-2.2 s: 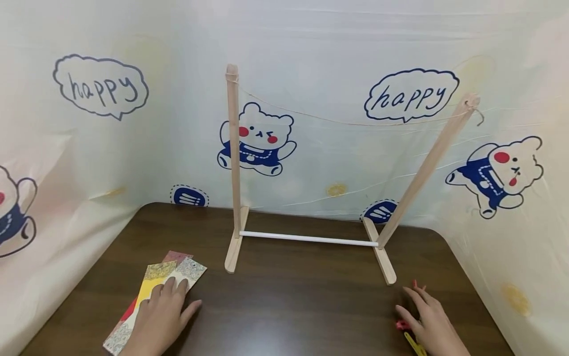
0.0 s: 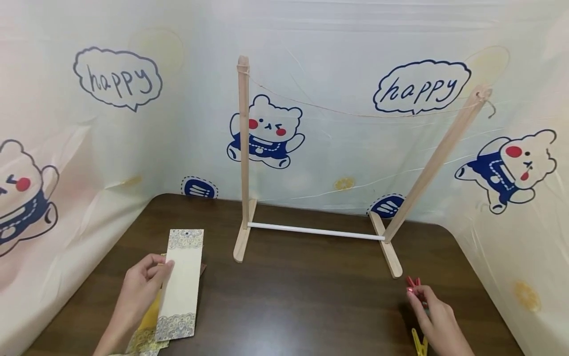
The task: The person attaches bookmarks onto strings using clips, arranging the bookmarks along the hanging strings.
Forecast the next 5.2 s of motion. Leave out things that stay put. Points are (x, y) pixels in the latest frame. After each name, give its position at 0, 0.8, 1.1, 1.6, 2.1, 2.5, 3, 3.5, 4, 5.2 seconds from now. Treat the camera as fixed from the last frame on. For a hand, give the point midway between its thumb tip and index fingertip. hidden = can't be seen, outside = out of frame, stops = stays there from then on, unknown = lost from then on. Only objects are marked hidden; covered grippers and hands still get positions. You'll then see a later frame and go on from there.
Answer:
cream bookmark with patterned ends: (180, 285) (186, 280) (188, 273) (192, 255) (199, 237) (202, 227) (206, 214) (206, 197) (211, 175) (233, 134)
red clothespin: (414, 293) (410, 289) (402, 285) (397, 267) (389, 247) (386, 239) (378, 212) (362, 189) (345, 156) (287, 81)
left hand: (163, 264) (170, 256) (172, 249) (176, 233) (183, 216) (186, 205) (192, 192) (191, 175) (196, 153) (218, 110)
right hand: (400, 294) (394, 289) (384, 284) (379, 268) (382, 251) (375, 240) (367, 216) (357, 190) (341, 161) (282, 80)

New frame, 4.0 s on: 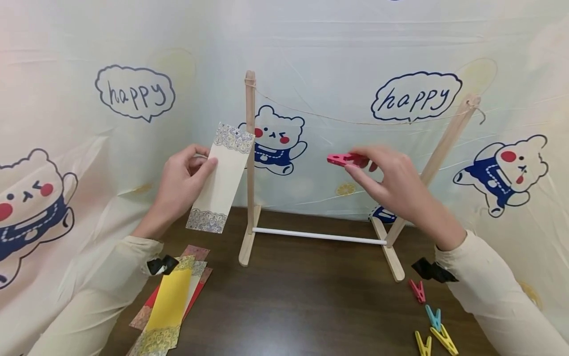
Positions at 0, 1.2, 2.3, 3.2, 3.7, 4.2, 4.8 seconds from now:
cream bookmark with patterned ends: (220, 178) (240, 141) (243, 142) stops
red clothespin: (344, 159) (289, 92) (271, 92) (271, 97) stops
left hand: (207, 159) (227, 119) (230, 119) (222, 130) (212, 141) (208, 160) (208, 181)
right hand: (340, 164) (286, 91) (270, 88) (292, 107) (310, 124) (326, 154) (347, 184)

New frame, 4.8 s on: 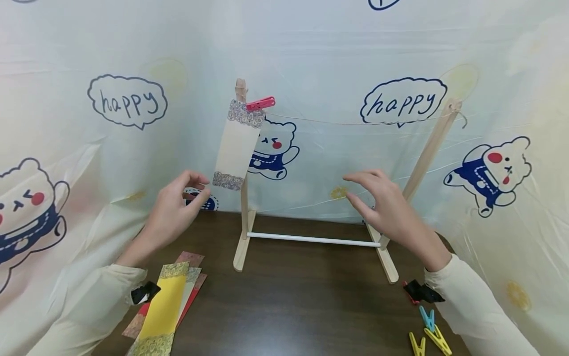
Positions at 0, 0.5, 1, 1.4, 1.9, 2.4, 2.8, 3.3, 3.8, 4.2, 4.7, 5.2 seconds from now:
yellow bookmark: (164, 310) (164, 310) (164, 310) (164, 310) (164, 310) (164, 310) (169, 305) (171, 304) (171, 309) (173, 310) (185, 304) (194, 290)
left hand: (200, 186) (200, 206) (195, 228) (195, 245) (192, 267) (172, 282) (163, 278) (161, 293) (162, 298) (163, 296) (173, 285) (175, 272)
right hand: (337, 187) (353, 214) (363, 240) (369, 257) (384, 284) (397, 308) (396, 314) (398, 328) (402, 333) (402, 335) (402, 334) (404, 328)

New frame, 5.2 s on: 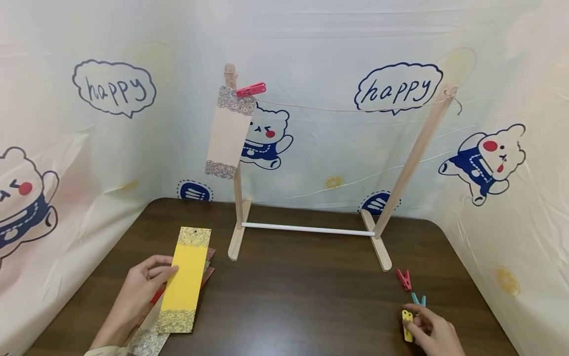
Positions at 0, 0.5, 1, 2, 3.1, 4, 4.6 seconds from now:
yellow bookmark: (185, 280) (190, 268) (198, 261) (224, 238) (244, 205) (266, 181) (268, 167)
yellow clothespin: (408, 325) (407, 309) (412, 291) (411, 272) (371, 208) (353, 163) (325, 125)
left hand: (168, 263) (168, 258) (179, 251) (204, 229) (225, 198) (245, 174) (248, 159)
right hand: (396, 316) (398, 300) (405, 288) (402, 259) (367, 204) (348, 159) (317, 118)

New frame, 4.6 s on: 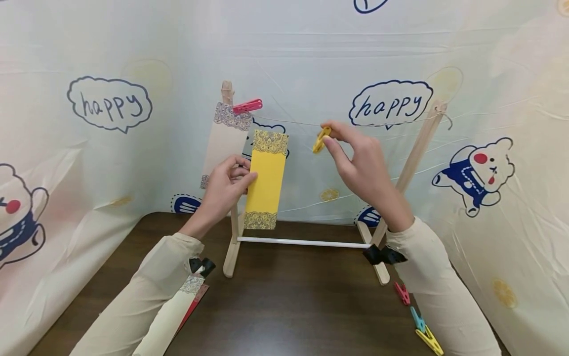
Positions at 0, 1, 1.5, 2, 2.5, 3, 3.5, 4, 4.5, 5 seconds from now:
yellow clothespin: (322, 139) (275, 115) (273, 123) (266, 134) stops
left hand: (245, 172) (245, 163) (244, 166) (238, 171) (226, 176) (227, 186) (228, 197) (224, 216) (223, 238) (215, 260)
right hand: (314, 132) (263, 101) (262, 110) (264, 114) (275, 132) (295, 146) (310, 166) (316, 197) (335, 226) (361, 253)

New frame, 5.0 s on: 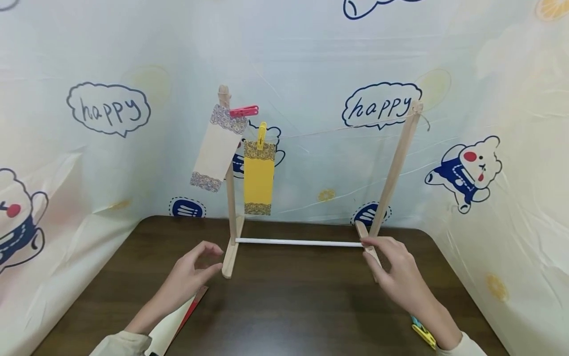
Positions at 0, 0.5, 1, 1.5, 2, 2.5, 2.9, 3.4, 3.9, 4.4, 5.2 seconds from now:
cream bookmark with patterned ends: (170, 325) (170, 325) (170, 325) (175, 317) (171, 321) (173, 318) (177, 319) (192, 317) (207, 314) (225, 301) (226, 286)
red bookmarks with patterned ends: (189, 311) (189, 311) (189, 311) (189, 311) (189, 311) (190, 314) (197, 313) (211, 317) (226, 320) (240, 312) (238, 306)
yellow clothespin: (424, 334) (424, 334) (424, 334) (428, 334) (425, 338) (432, 334) (431, 332) (431, 330) (432, 331) (432, 327) (422, 309)
left hand: (213, 259) (200, 277) (182, 295) (160, 311) (156, 320) (154, 326) (158, 321) unknown
right hand: (356, 249) (393, 277) (417, 309) (416, 331) (414, 340) (423, 335) (424, 335) (423, 334) (423, 336) (424, 334) (414, 314)

